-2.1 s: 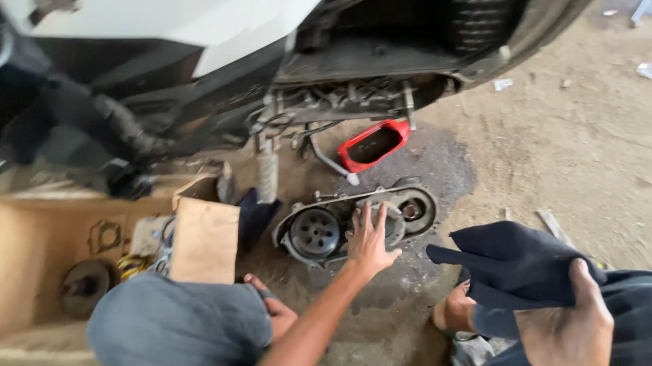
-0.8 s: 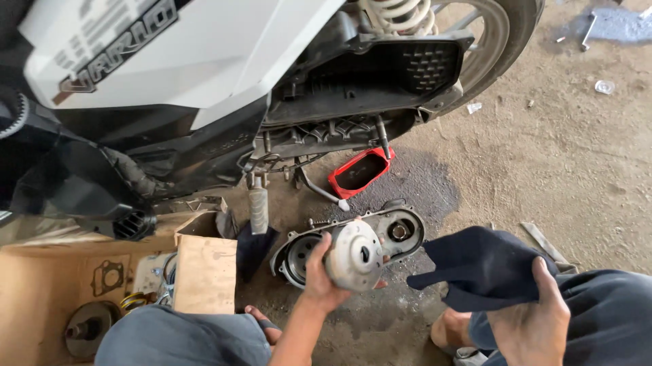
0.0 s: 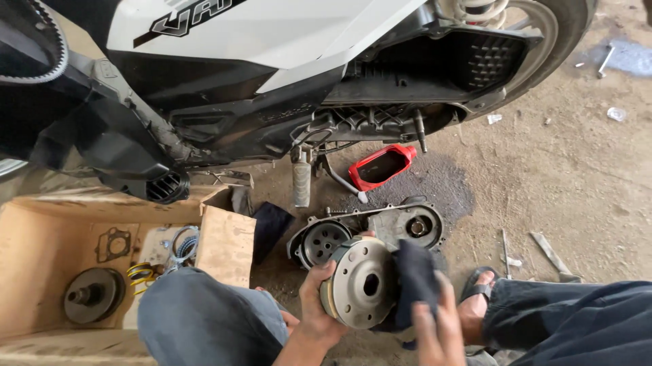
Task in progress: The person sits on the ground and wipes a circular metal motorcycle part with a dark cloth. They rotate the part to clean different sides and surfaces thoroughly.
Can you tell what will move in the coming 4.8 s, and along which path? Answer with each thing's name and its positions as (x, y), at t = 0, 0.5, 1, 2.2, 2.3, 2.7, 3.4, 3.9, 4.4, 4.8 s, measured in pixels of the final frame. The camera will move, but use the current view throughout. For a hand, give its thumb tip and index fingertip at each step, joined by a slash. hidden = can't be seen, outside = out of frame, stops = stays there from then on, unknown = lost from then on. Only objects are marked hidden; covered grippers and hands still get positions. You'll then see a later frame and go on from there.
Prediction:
round metal clutch assembly: (361, 283) (352, 277) (380, 278) (399, 276) (399, 281) (396, 276) (393, 280) (410, 273) (415, 270) (411, 265)
dark cloth: (416, 283) (378, 286) (392, 276) (424, 294) (398, 286) (388, 286) (385, 280) (388, 282) (387, 285) (388, 291)
left hand: (331, 266)/(367, 238) (337, 270)/(374, 246) (343, 271)/(374, 257) (344, 266)/(383, 244) (348, 269)/(383, 251) (341, 266)/(377, 244) (340, 267)/(377, 245) (337, 264)/(372, 238) stops
right hand: (419, 310)/(414, 290) (373, 329)/(381, 299) (392, 310)/(387, 269) (435, 303)/(421, 264) (389, 303)/(384, 277) (368, 336)/(359, 298) (379, 319)/(369, 273) (387, 313)/(374, 269) (378, 335)/(363, 290) (371, 337)/(361, 297)

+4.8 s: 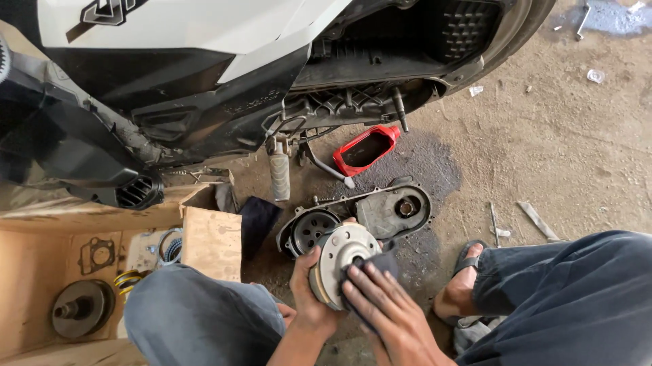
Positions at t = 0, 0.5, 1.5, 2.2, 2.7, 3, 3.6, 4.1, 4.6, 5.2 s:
round metal clutch assembly: (345, 266) (353, 267) (331, 262) (339, 265) (340, 266) (340, 267) (344, 270) stops
dark cloth: (374, 277) (365, 271) (358, 293) (361, 290) (368, 284) (370, 276) (372, 277) (373, 286) (363, 286) (361, 281)
left hand: (316, 254)/(355, 224) (323, 251)/(361, 229) (296, 254)/(335, 217) (300, 260)/(342, 221) (303, 259)/(341, 221) (301, 258)/(340, 222) (308, 259)/(348, 225) (307, 267)/(350, 225) stops
right hand: (360, 325)/(346, 286) (355, 308)/(339, 266) (356, 319)/(346, 277) (356, 322)/(348, 273) (367, 302)/(359, 257) (371, 298)/(362, 252) (373, 293)/(362, 249) (375, 305)/(366, 261) (358, 310)/(351, 266) (366, 294)/(355, 253)

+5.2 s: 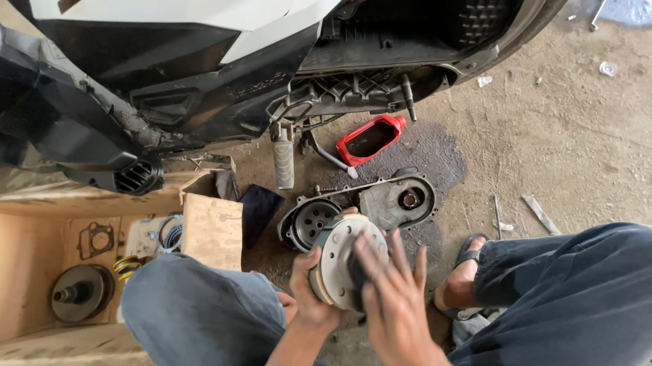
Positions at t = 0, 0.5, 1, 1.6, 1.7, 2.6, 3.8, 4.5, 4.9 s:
dark cloth: (363, 272) (366, 263) (357, 265) (376, 275) (363, 273) (365, 258) (361, 262) (365, 261) (364, 246)
left hand: (312, 254)/(351, 213) (315, 253)/(354, 214) (315, 252)/(355, 214) (319, 249)/(359, 214) (317, 248)/(356, 218) (325, 248)/(356, 221) (320, 248)/(361, 212) (321, 252)/(349, 215) (314, 245)/(347, 210)
right hand: (367, 286)/(357, 243) (356, 280)/(354, 237) (352, 296)/(346, 254) (356, 311)/(343, 273) (363, 293)/(349, 253) (361, 275)/(359, 232) (361, 294)/(352, 249) (358, 291)/(359, 246) (357, 276)/(349, 233)

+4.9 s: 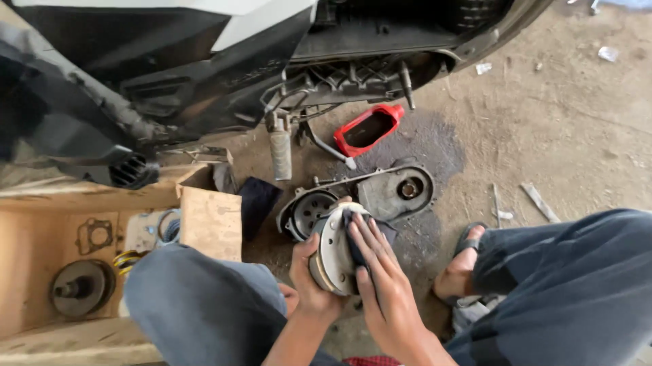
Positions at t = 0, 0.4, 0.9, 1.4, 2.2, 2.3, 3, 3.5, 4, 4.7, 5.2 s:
dark cloth: (365, 241) (370, 254) (370, 265) (366, 261) (363, 271) (368, 266) (361, 272) (365, 259) (365, 277) (367, 277) (361, 278)
left hand: (314, 240)/(347, 205) (320, 246)/(353, 209) (310, 246)/(348, 205) (323, 244)/(362, 211) (311, 238)/(347, 206) (312, 238)/(348, 205) (318, 245)/(346, 202) (312, 240)/(347, 206) (318, 245)/(348, 211) (304, 234)/(347, 201) (298, 243)/(328, 203)
right hand: (358, 271)/(349, 228) (362, 284)/(355, 240) (355, 304)/(344, 260) (357, 290)/(346, 244) (363, 292)/(356, 249) (362, 290)/(358, 245) (362, 295)/(357, 246) (364, 280)/(361, 235) (354, 314)/(347, 273) (366, 303)/(363, 264) (368, 271)/(364, 231)

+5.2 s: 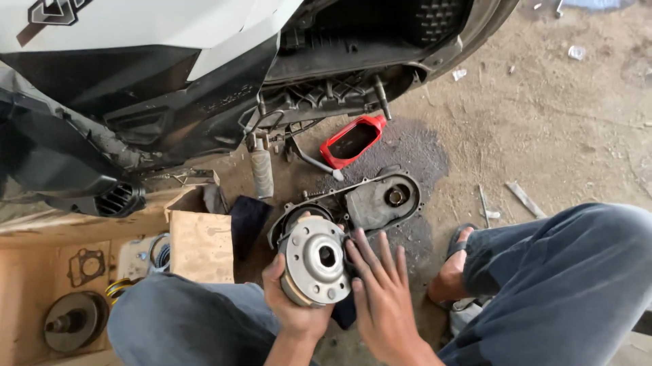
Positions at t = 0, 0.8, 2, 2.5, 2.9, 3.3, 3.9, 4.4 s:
round metal clutch assembly: (315, 260) (321, 268) (333, 263) (342, 265) (332, 263) (333, 268) (343, 275) (345, 281)
dark cloth: (348, 290) (365, 278) (428, 280) (377, 264) (377, 255) (371, 255) (365, 251) (381, 246)
left hand: (281, 260)/(310, 218) (281, 258)/(324, 220) (286, 251)/(327, 206) (312, 259)/(342, 214) (298, 260)/(327, 215) (297, 256)/(332, 218) (319, 260)/(353, 223) (318, 266)/(353, 252)
right hand: (355, 283)/(349, 242) (360, 303)/(352, 265) (446, 279)/(438, 277) (378, 290)/(372, 255) (370, 288)/(365, 250) (372, 287)/(361, 249) (354, 289)/(340, 250) (366, 269)/(355, 230)

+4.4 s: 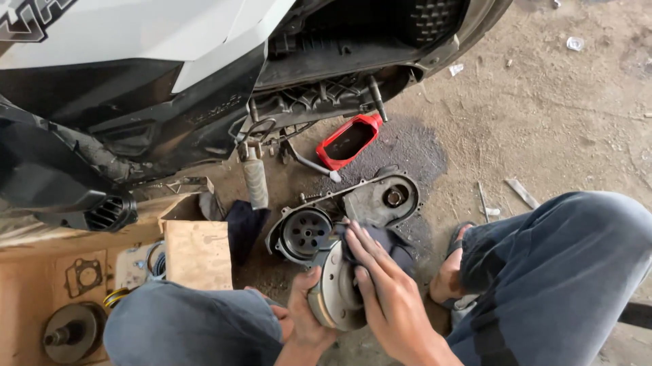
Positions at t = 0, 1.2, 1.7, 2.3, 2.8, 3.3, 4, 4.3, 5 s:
round metal clutch assembly: (340, 285) (333, 272) (330, 275) (328, 271) (323, 276) (318, 270) (328, 280) (326, 279) (323, 276)
dark cloth: (374, 250) (353, 236) (350, 239) (358, 244) (369, 254) (362, 270) (361, 251) (366, 257) (363, 285)
left hand: (313, 272)/(348, 255) (311, 257)/(335, 215) (306, 264)/(327, 219) (296, 262)/(330, 212) (289, 267)/(327, 215) (279, 263)/(318, 208) (293, 269)/(331, 219) (291, 269)/(326, 219) (286, 266)/(326, 217)
right hand: (359, 274)/(348, 235) (351, 272)/(334, 236) (348, 268)/(336, 235) (365, 282)/(348, 245) (370, 296)/(355, 262) (370, 311)/(354, 276) (368, 284)/(354, 248) (372, 291)/(357, 259) (365, 317)/(355, 285)

